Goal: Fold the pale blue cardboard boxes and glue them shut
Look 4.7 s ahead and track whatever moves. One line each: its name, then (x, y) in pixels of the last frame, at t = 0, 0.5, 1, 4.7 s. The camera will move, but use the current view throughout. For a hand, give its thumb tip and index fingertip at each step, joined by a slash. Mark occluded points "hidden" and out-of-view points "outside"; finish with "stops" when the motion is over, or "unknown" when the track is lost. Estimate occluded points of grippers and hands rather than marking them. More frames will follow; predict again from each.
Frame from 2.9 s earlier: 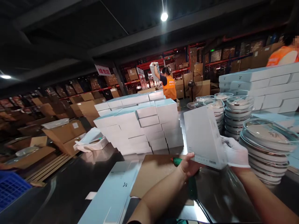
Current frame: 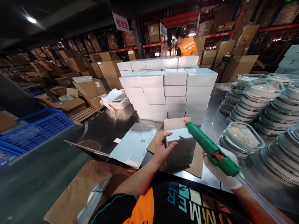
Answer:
green hot glue gun: hidden hidden (205, 149) (232, 148)
pale blue cardboard box: (180, 146) (183, 145) (182, 146) (132, 69)
pale blue cardboard box: (135, 143) (135, 143) (135, 143) (188, 134)
left hand: (177, 141)/(172, 134) (180, 143)/(175, 135) (172, 138)/(170, 133) (183, 146)/(164, 126)

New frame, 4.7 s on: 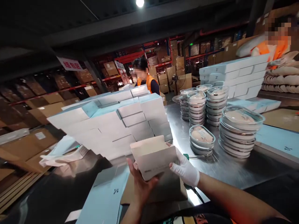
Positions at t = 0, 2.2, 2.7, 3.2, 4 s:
green hot glue gun: (186, 157) (179, 162) (184, 164) stops
pale blue cardboard box: (153, 158) (147, 180) (155, 176) (152, 171) (197, 130)
oval glass dish with lid: (202, 136) (202, 136) (202, 136) (202, 136) (215, 134)
left hand: (155, 173)/(130, 160) (131, 168)/(132, 160) (145, 170)/(142, 161) (155, 180)/(155, 155) (189, 147)/(191, 143)
right hand: (169, 166)/(160, 147) (177, 152)/(180, 163) (160, 161)/(158, 146) (159, 178)/(151, 156) (210, 136)/(205, 135)

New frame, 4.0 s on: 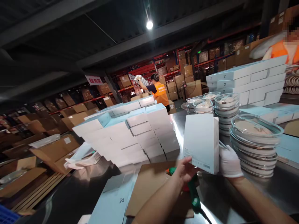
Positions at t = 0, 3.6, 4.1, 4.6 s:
green hot glue gun: (191, 185) hidden (182, 163) (175, 172)
pale blue cardboard box: (201, 142) (158, 183) (157, 183) (163, 185)
left hand: (193, 160)/(197, 155) (147, 186)/(144, 177) (146, 182)/(143, 175) (148, 182)/(148, 176)

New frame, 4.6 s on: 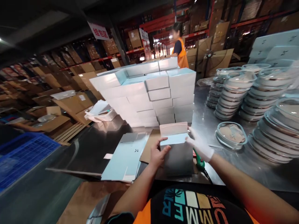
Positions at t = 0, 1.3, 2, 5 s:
pale blue cardboard box: (177, 149) (143, 77) (128, 75) (128, 75)
pale blue cardboard box: (126, 156) (126, 156) (130, 156) (173, 152)
left hand: (168, 144)/(165, 140) (131, 85)/(138, 95) (132, 141)/(122, 139) (165, 142)/(159, 133)

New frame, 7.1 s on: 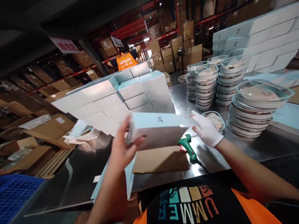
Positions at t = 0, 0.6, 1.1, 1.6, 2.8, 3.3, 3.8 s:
green hot glue gun: (188, 147) (188, 147) (188, 147) (188, 147) (180, 140) (182, 135) (183, 129)
pale blue cardboard box: (158, 130) (160, 138) (156, 143) (160, 143) (153, 149) (159, 149) (160, 148)
oval glass dish with lid: (214, 121) (195, 123) (174, 131) hidden hidden hidden hidden
left hand: (146, 138)/(132, 116) (154, 157)/(145, 144) (151, 161)/(141, 149) (160, 164)/(149, 150) (139, 153)/(138, 146) (151, 148)/(146, 143) (152, 149)/(146, 143)
right hand: (189, 129)/(186, 119) (200, 114)/(197, 114) (180, 118)/(178, 123) (171, 144)/(169, 123) (185, 146)/(183, 141) unknown

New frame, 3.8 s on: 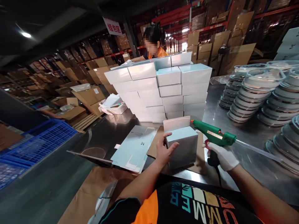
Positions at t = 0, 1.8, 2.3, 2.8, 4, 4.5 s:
green hot glue gun: (213, 135) (209, 146) (209, 146) (209, 146) (210, 140) hidden
pale blue cardboard box: (181, 145) hidden (170, 67) stops
pale blue cardboard box: (135, 147) (140, 142) (152, 130) (189, 131) (175, 145) (184, 151)
left hand: (177, 142)/(171, 134) (133, 142)/(129, 142) (140, 131)/(145, 133) (180, 140)/(157, 122) (159, 134)/(158, 127) (184, 141)/(177, 131)

